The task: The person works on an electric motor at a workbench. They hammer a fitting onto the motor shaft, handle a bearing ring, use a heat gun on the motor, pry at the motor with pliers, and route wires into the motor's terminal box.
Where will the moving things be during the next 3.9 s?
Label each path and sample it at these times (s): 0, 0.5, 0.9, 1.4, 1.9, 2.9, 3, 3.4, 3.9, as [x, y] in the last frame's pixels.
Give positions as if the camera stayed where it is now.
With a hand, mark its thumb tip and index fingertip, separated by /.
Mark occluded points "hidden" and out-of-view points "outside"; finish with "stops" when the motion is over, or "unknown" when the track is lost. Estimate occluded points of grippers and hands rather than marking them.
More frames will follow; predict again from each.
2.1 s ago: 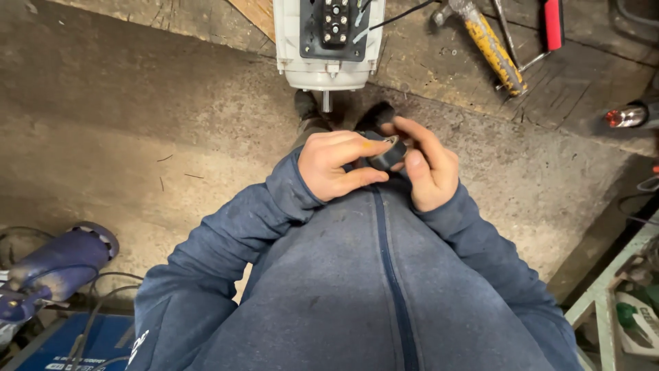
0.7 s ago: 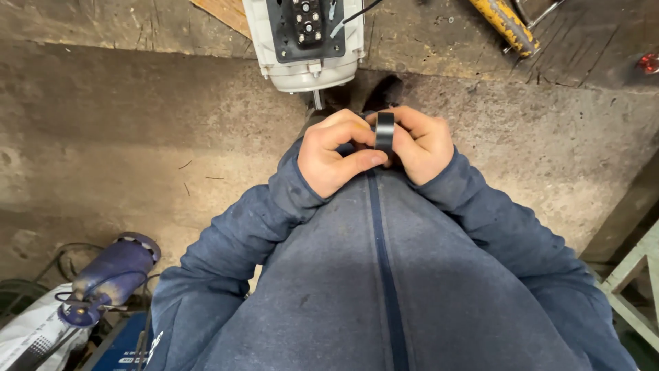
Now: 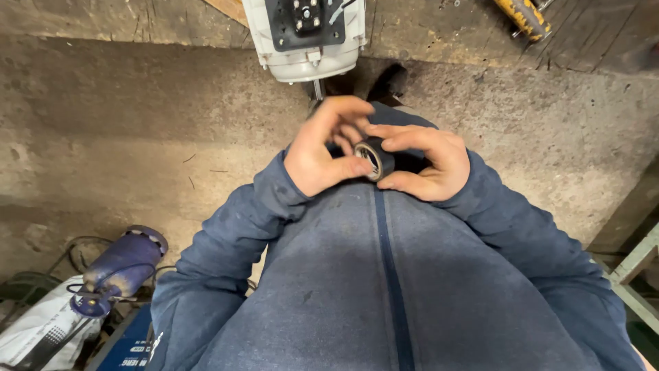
left hand: [367, 157]/[362, 120] [378, 182]/[371, 163] [381, 187]/[371, 167] [384, 187]/[368, 168] [385, 189]/[377, 169] [386, 186]/[370, 174] [386, 185]/[365, 174] [382, 184]/[358, 173] [383, 182]/[364, 169]
right hand: [383, 182]/[388, 139] [380, 192]/[384, 159] [383, 196]/[389, 164] [386, 193]/[401, 161] [387, 196]/[399, 171] [399, 171]/[391, 165] [397, 169]/[392, 164] [414, 166]/[414, 160] [393, 171]/[395, 164]

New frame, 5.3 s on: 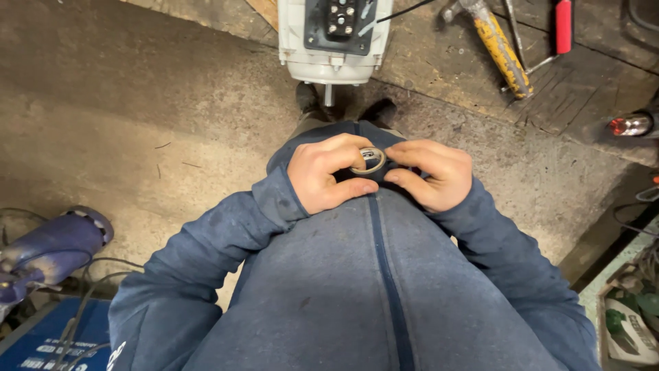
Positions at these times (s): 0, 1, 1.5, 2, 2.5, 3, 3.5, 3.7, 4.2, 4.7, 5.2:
roll of black electrical tape: [369, 162] [364, 165] [364, 176] [357, 122] [365, 104] [352, 138] [349, 112] [349, 109] [347, 107] [349, 106] [353, 105]
left hand: [373, 191]/[356, 172] [374, 191]/[366, 170] [365, 199]/[358, 177] [371, 142]/[348, 132] [357, 125]/[356, 105] [352, 162]/[346, 147] [365, 113]/[341, 109] [363, 108]/[339, 107] [362, 108]/[341, 105] [364, 109]/[346, 104] [369, 108]/[351, 105]
right hand: [388, 176]/[393, 155] [388, 171]/[392, 162] [382, 173]/[386, 172] [397, 133]/[403, 136] [407, 110]/[410, 117] [395, 139]/[404, 140] [411, 107]/[416, 114] [410, 106]/[412, 109] [409, 106]/[410, 107] [408, 106]/[408, 103] [408, 104]/[408, 100]

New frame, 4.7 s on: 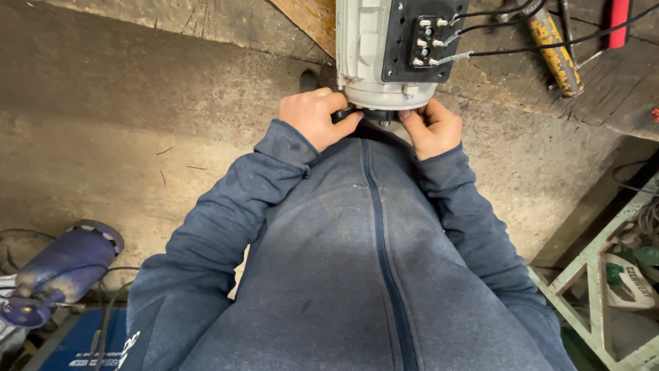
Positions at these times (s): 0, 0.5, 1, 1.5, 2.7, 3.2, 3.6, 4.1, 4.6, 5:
roll of black electrical tape: [344, 113] [347, 112] [348, 109] [345, 111] hidden hidden [403, 106] [396, 104] stops
left hand: [359, 117]/[340, 112] [365, 115]/[345, 112] [368, 114]/[358, 104] [367, 119]/[359, 107] [364, 114]/[368, 101] [358, 111]/[353, 86] [385, 120]/[373, 109] [377, 112]/[373, 103] [375, 116]/[376, 108] [382, 109]/[380, 108]
right hand: [404, 110]/[404, 106] [403, 108]/[403, 103] [401, 108]/[398, 104] [378, 120]/[381, 104] [381, 126]/[384, 103] [383, 105]/[385, 94] [393, 100]/[396, 86] [404, 104]/[410, 85] [399, 104]/[407, 88] [396, 102]/[404, 85]

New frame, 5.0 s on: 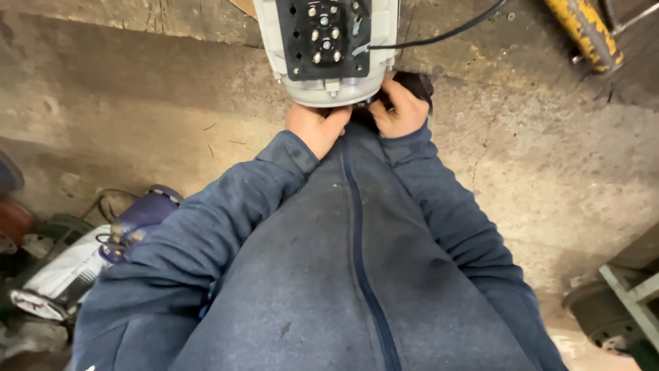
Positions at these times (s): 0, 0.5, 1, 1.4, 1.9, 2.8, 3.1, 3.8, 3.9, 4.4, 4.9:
roll of black electrical tape: [373, 99] [357, 102] [366, 92] [352, 100] [325, 111] hidden hidden [313, 119] [313, 120] [315, 121] [324, 127]
left hand: [348, 106]/[349, 103] [340, 108]/[334, 89] [329, 119]/[329, 108] [323, 115]/[326, 107] [308, 117]/[308, 110] [322, 121]/[320, 109] [329, 127]/[327, 118] [314, 131]/[323, 110] [313, 129]/[325, 109] [314, 124]/[326, 114] [315, 121]/[327, 114]
right hand: [372, 95]/[378, 76] [370, 97]/[371, 80] [368, 96]/[369, 82] [363, 104]/[359, 85] [337, 123]/[331, 104] [258, 136]/[252, 118] [245, 137]/[243, 123] [341, 145]/[347, 134] [348, 142]/[356, 129] [322, 131]/[333, 123] [314, 133]/[331, 132]

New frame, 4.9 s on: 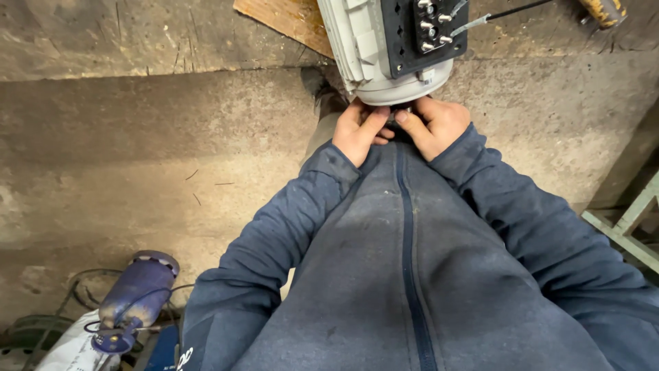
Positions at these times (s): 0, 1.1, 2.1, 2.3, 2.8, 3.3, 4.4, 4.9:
roll of black electrical tape: [395, 111] hidden [447, 86] [442, 83] [427, 77] [416, 72] [436, 58] [415, 71]
left hand: [383, 108]/[384, 102] [390, 101]/[390, 95] [418, 100]/[411, 88] [414, 98]/[409, 88] [400, 89]/[401, 79] [391, 88]/[397, 77] [413, 77]/[408, 59] [410, 77]/[392, 68]
right hand: [398, 115]/[410, 112] [425, 106]/[427, 80] [453, 82]/[457, 62] [454, 80]/[459, 58] [439, 83]/[445, 58] [423, 76]/[436, 50] [483, 48]/[478, 33] unknown

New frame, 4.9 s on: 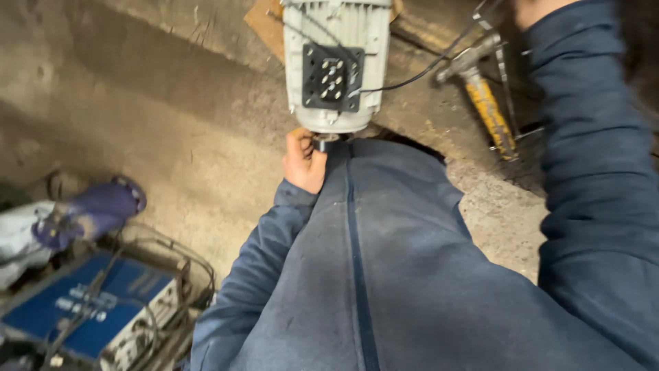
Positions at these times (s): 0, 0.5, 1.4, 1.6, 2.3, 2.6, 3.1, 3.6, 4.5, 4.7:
roll of black electrical tape: [326, 142] [291, 143] [299, 159] [298, 156] [295, 164] [296, 168] [297, 167] [298, 169] [292, 166] [293, 166]
left hand: [321, 145]/[309, 133] [289, 140]/[287, 127] [286, 162]/[291, 149] [296, 168]/[296, 153] [289, 180]/[282, 160] [285, 181]/[280, 163] [286, 179]/[285, 162] [286, 179]/[286, 161] [280, 176]/[284, 159] [281, 176]/[284, 158]

